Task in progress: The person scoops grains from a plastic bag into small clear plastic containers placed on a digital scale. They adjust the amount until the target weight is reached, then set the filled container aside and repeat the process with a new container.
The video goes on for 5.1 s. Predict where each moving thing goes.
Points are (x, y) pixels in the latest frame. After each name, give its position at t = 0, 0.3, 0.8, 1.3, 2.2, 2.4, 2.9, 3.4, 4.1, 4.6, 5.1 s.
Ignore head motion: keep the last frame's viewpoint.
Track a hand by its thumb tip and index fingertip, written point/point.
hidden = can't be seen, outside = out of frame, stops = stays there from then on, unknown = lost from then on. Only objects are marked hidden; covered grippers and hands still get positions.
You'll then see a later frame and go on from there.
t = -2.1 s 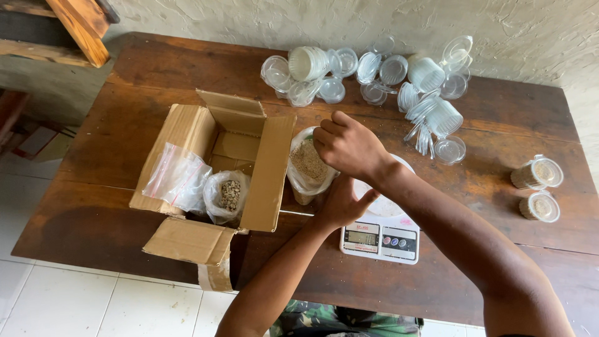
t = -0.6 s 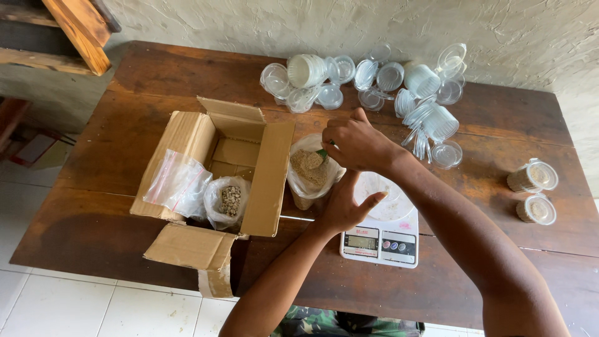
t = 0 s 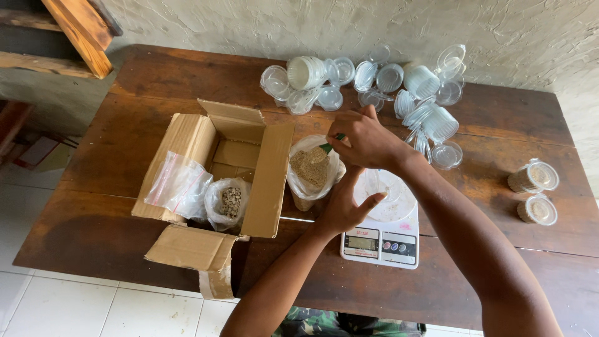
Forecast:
small green plastic spoon: (324, 149) (332, 144) (340, 141) (377, 134) (409, 174) (404, 179) (402, 182) (405, 179) (404, 182) (407, 179) (416, 174)
right hand: (329, 140)/(335, 142) (338, 136)/(341, 137) (347, 132)/(349, 133) (383, 127)/(388, 131) (416, 168)/(417, 172) (408, 174)/(415, 176) (410, 176)/(419, 181) (414, 172)/(421, 181) (412, 176)/(418, 184) (418, 175)/(423, 183) (426, 173)/(428, 176)

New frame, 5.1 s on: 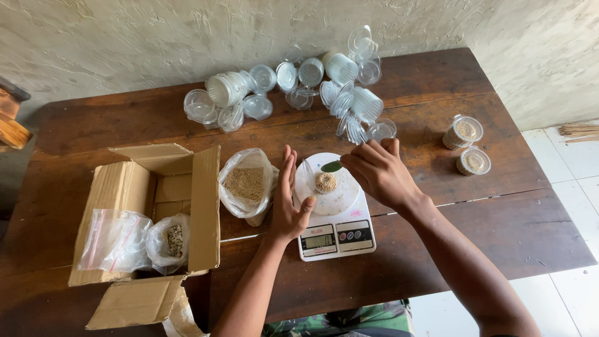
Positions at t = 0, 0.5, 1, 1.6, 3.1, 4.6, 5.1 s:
small green plastic spoon: (335, 166) (332, 146) (265, 143) (238, 174) (248, 173) (254, 161) (271, 137)
left hand: (315, 200)/(291, 154) (323, 217)/(296, 170) (326, 229)/(301, 197) (284, 230)/(260, 229) (281, 230)/(238, 209) stops
right hand: (343, 162)/(347, 164) (343, 143)/(345, 140) (274, 138)/(274, 133) (245, 165)/(250, 170) (253, 163)/(257, 162) (257, 147)/(264, 152) (277, 123)/(281, 130)

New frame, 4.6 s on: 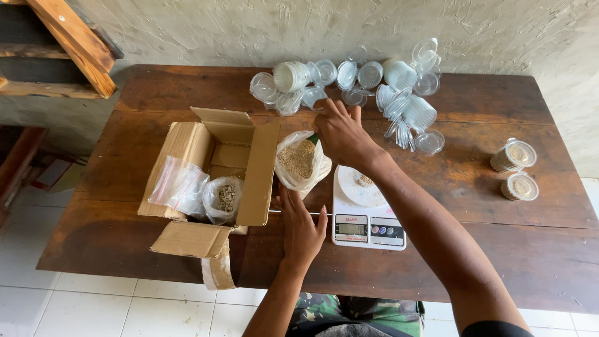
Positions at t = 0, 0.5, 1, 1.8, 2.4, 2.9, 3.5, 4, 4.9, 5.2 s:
small green plastic spoon: (313, 140) (335, 121) (383, 121) (383, 161) (380, 167) (381, 164) (385, 158) (368, 134) (294, 155) (301, 160)
right hand: (319, 128)/(323, 135) (344, 109)/(344, 117) (393, 110)/(394, 119) (392, 152)/(394, 157) (386, 156)/(392, 161) (387, 154)/(393, 161) (397, 147)/(401, 155) (378, 124)/(380, 134) (299, 138)/(301, 146) (306, 146)/(306, 150)

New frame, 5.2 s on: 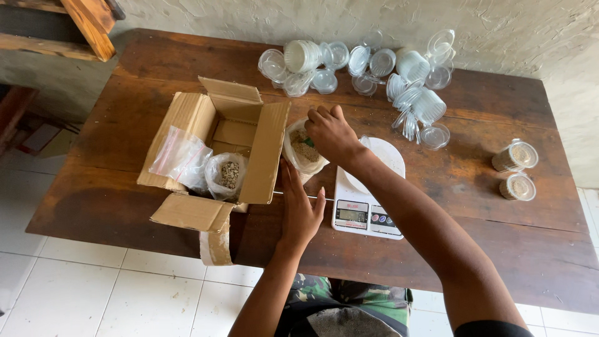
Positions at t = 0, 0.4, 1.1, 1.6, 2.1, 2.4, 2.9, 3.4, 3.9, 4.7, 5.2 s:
small green plastic spoon: (308, 142) (310, 137) (314, 129) (323, 120) (330, 118) (342, 114) (386, 112) (403, 136) (389, 156) stops
right hand: (315, 129)/(315, 132) (316, 127)/(317, 129) (319, 114)/(325, 117) (327, 105)/(336, 111) (335, 103)/(343, 108) (350, 102)/(355, 108) (394, 99)/(399, 109) (411, 124)/(416, 134) (397, 144)/(400, 152) (395, 142)/(402, 147) (397, 137)/(400, 144)

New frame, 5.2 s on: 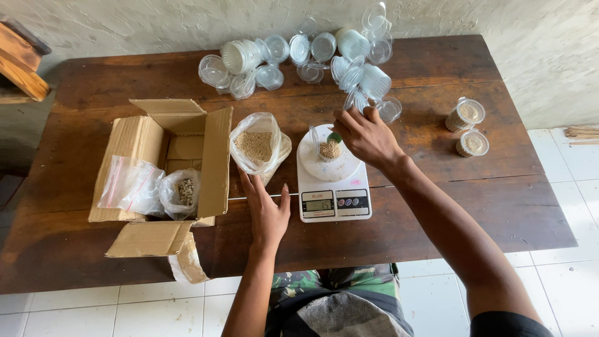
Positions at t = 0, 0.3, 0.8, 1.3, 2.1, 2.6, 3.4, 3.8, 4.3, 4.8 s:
small green plastic spoon: (334, 138) (334, 136) (340, 129) (327, 102) hidden hidden (260, 134) (259, 130) (262, 126) (269, 118)
right hand: (337, 121)/(342, 127) (335, 125)/(339, 129) (345, 116)/(351, 121) (332, 88)/(337, 96) (248, 124)/(253, 130) (254, 127)/(255, 130) (257, 124)/(264, 123) (260, 117)/(266, 119) (264, 113)/(270, 116) (270, 103)/(274, 110)

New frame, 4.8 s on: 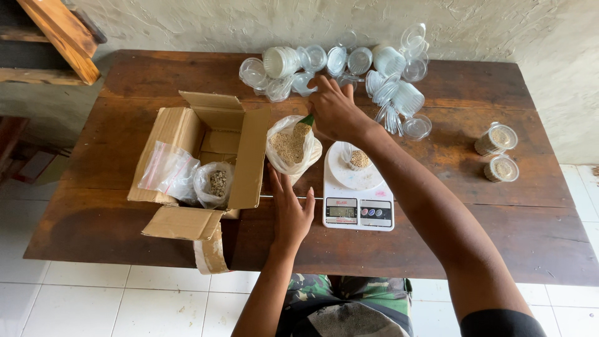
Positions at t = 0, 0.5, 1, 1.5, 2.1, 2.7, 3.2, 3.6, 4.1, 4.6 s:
small green plastic spoon: (307, 122) (352, 104) (377, 127) (370, 149) (369, 146) (371, 142) (375, 139) (369, 149) (373, 149) (373, 140)
right hand: (311, 108)/(313, 115) (355, 83)/(364, 106) (383, 113)/(384, 124) (373, 134)/(380, 139) (368, 134)/(378, 140) (372, 129)/(380, 136) (382, 124)/(385, 129) (371, 135)/(375, 139) (373, 137)/(380, 140) (379, 126)/(385, 133)

